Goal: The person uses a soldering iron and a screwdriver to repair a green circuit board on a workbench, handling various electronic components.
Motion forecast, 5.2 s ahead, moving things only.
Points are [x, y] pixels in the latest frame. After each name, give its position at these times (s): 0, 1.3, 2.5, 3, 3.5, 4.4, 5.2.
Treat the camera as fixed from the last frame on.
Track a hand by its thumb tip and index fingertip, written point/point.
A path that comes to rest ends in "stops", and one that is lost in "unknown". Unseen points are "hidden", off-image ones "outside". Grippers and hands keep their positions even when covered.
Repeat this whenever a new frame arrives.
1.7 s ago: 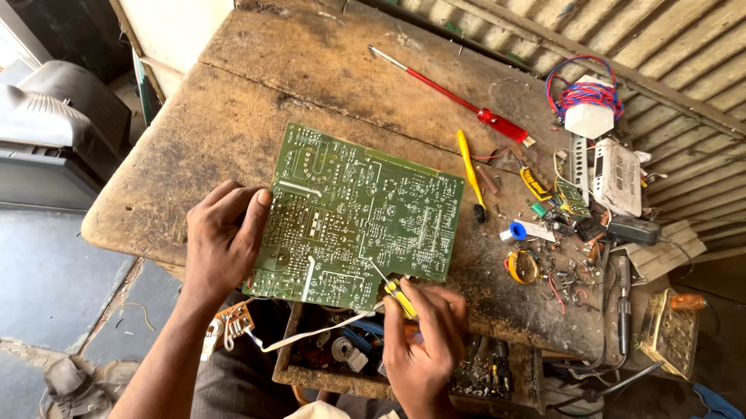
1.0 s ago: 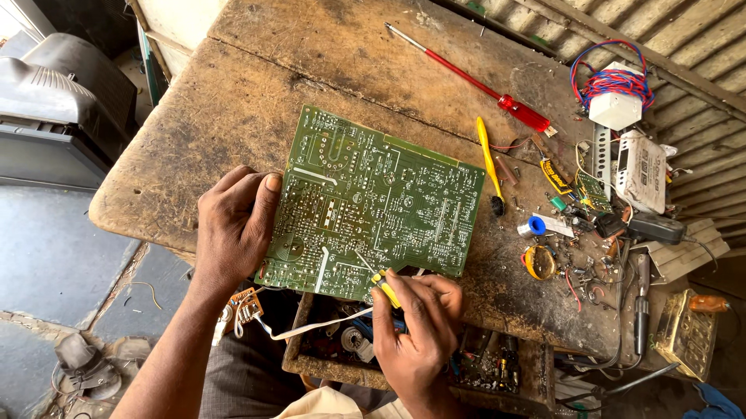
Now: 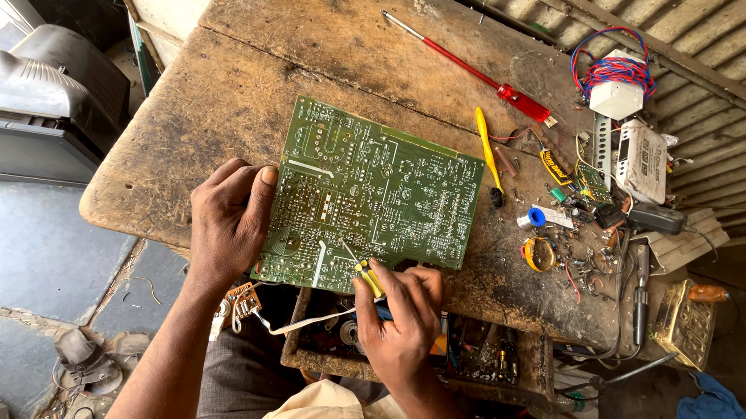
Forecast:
small yellow screwdriver: [365, 271] [347, 265] [505, 233] stops
soldering iron: [641, 292] [641, 292] [649, 298] [657, 309] [717, 357] [508, 306] [472, 281]
left hand: [271, 169]/[274, 178] [268, 163]/[261, 197] [272, 167]/[260, 196] [270, 165]/[259, 191] [265, 162]/[253, 195] [261, 174]/[258, 193] [263, 165]/[248, 195]
right hand: [358, 281]/[371, 262] [355, 270]/[367, 305] [639, 350]/[667, 352] [650, 337]/[673, 339] [730, 396]/outside [570, 327]/[566, 305] [520, 288]/[514, 276]

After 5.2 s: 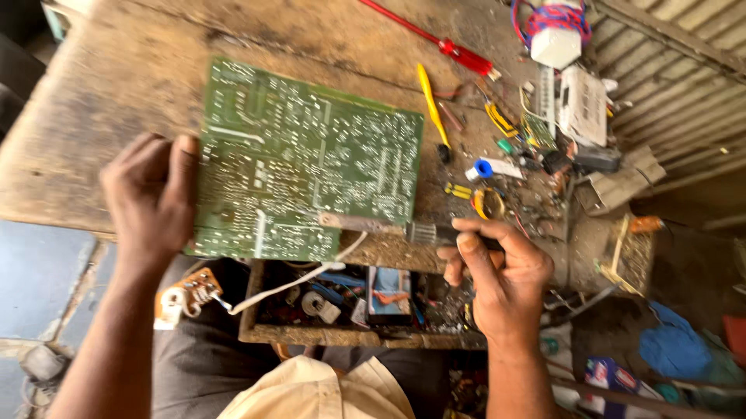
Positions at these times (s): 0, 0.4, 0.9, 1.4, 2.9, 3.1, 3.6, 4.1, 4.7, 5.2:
soldering iron: [414, 232] [382, 228] [375, 231] [368, 230] [369, 225] [364, 225] [359, 229] [346, 232] [316, 234] [336, 230]
left hand: [190, 136]/[182, 171] [190, 134]/[194, 148] [193, 142]/[197, 149] [193, 140]/[199, 153] [189, 133]/[178, 164] [187, 130]/[190, 146] [195, 135]/[198, 141] [195, 137]/[199, 138] [212, 145]/[216, 139] [208, 145]/[213, 139]
right hand: [465, 236]/[460, 226] [435, 238]/[435, 220] [427, 241]/[426, 223] [422, 250]/[427, 229] [414, 240]/[414, 222] [415, 240]/[416, 221] [417, 252]/[423, 236] [405, 262]/[408, 244] [382, 269]/[382, 252] [400, 268]/[402, 250]

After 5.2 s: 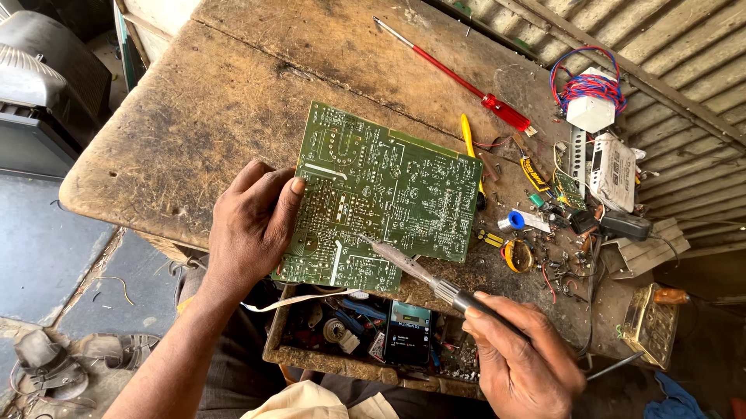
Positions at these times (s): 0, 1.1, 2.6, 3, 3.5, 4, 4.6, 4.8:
soldering iron: [439, 286] [429, 292] [431, 302] [427, 306] [426, 308] stops
right hand: [465, 320]/[476, 305] [456, 328]/[464, 313] [454, 339]/[465, 327] [454, 349]/[454, 336] [452, 354]/[453, 343] [449, 359]/[448, 351] [445, 357]/[442, 353] [445, 351]/[448, 347]

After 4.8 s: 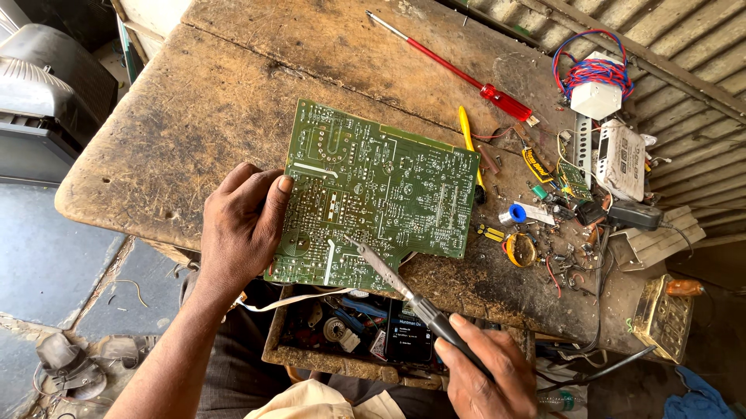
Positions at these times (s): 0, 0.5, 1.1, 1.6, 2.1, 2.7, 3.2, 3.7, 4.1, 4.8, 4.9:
soldering iron: [418, 305] [431, 302] [421, 305] [420, 304] [446, 301] [682, 344] [685, 328] [634, 286] [629, 283] [634, 301] [634, 301]
left hand: [287, 179]/[288, 175] [288, 180]/[289, 173] [288, 179]/[288, 173] [287, 180]/[287, 174] [288, 180]/[288, 174] [278, 178]/[273, 180] unknown
right hand: [442, 345]/[444, 341] [452, 340]/[464, 334] [447, 346]/[449, 340] [449, 345]/[449, 338] [473, 344]/[486, 333] [718, 392]/[708, 382] [700, 341]/[707, 348] [632, 323]/[642, 326] [623, 315]/[641, 321] [459, 213]/[482, 186] [453, 211]/[475, 184]

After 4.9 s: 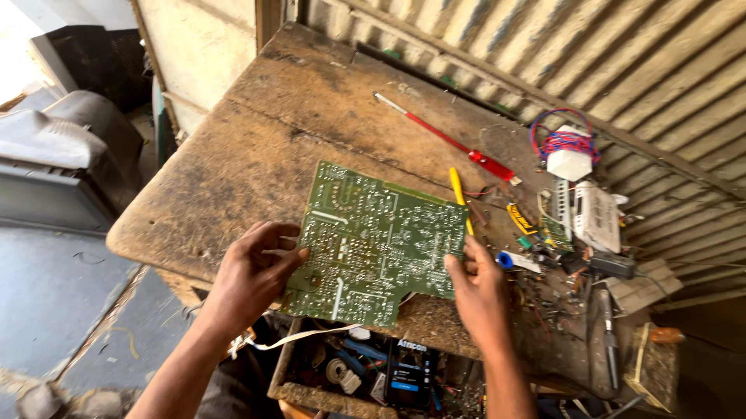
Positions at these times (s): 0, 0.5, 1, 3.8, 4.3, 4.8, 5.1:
green circuit board: [377, 243] [378, 243] [363, 243] [335, 239] stops
small green capacitor: [523, 242] [523, 242] [523, 242] [523, 242] [523, 242] [523, 242] [538, 257]
left hand: [304, 252]/[301, 236] [282, 275]/[282, 260] [253, 305]/[249, 297] unknown
right hand: [448, 259]/[467, 236] [463, 269]/[493, 232] [459, 272]/[470, 233] [587, 399]/[603, 393] [577, 376]/[588, 366] [534, 259]/[541, 254] [542, 265]/[547, 257]

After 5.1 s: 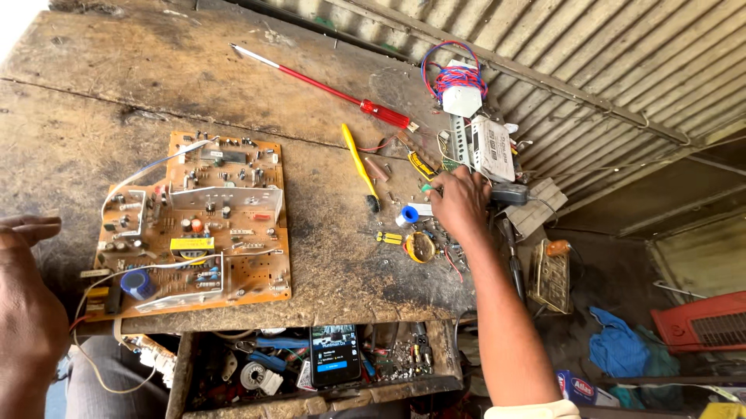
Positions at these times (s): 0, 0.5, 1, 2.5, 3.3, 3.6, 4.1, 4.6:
small green capacitor: [427, 187] [411, 228] [381, 302] [347, 312] [359, 262] [358, 263] [360, 267] [365, 262]
left hand: [108, 254]/[79, 232] [194, 276]/[167, 252] [309, 337]/[297, 302] [334, 330]/[333, 310] [279, 337]/[280, 327] [323, 374]/[321, 357] [323, 378]/[321, 343] [348, 409]/[326, 332]
right hand: [433, 194]/[437, 185] [437, 243]/[434, 230] [382, 312]/[378, 282] [354, 320]/[349, 289] [365, 267]/[360, 250] [364, 269]/[359, 250] [364, 270]/[360, 253] [368, 262]/[365, 249]

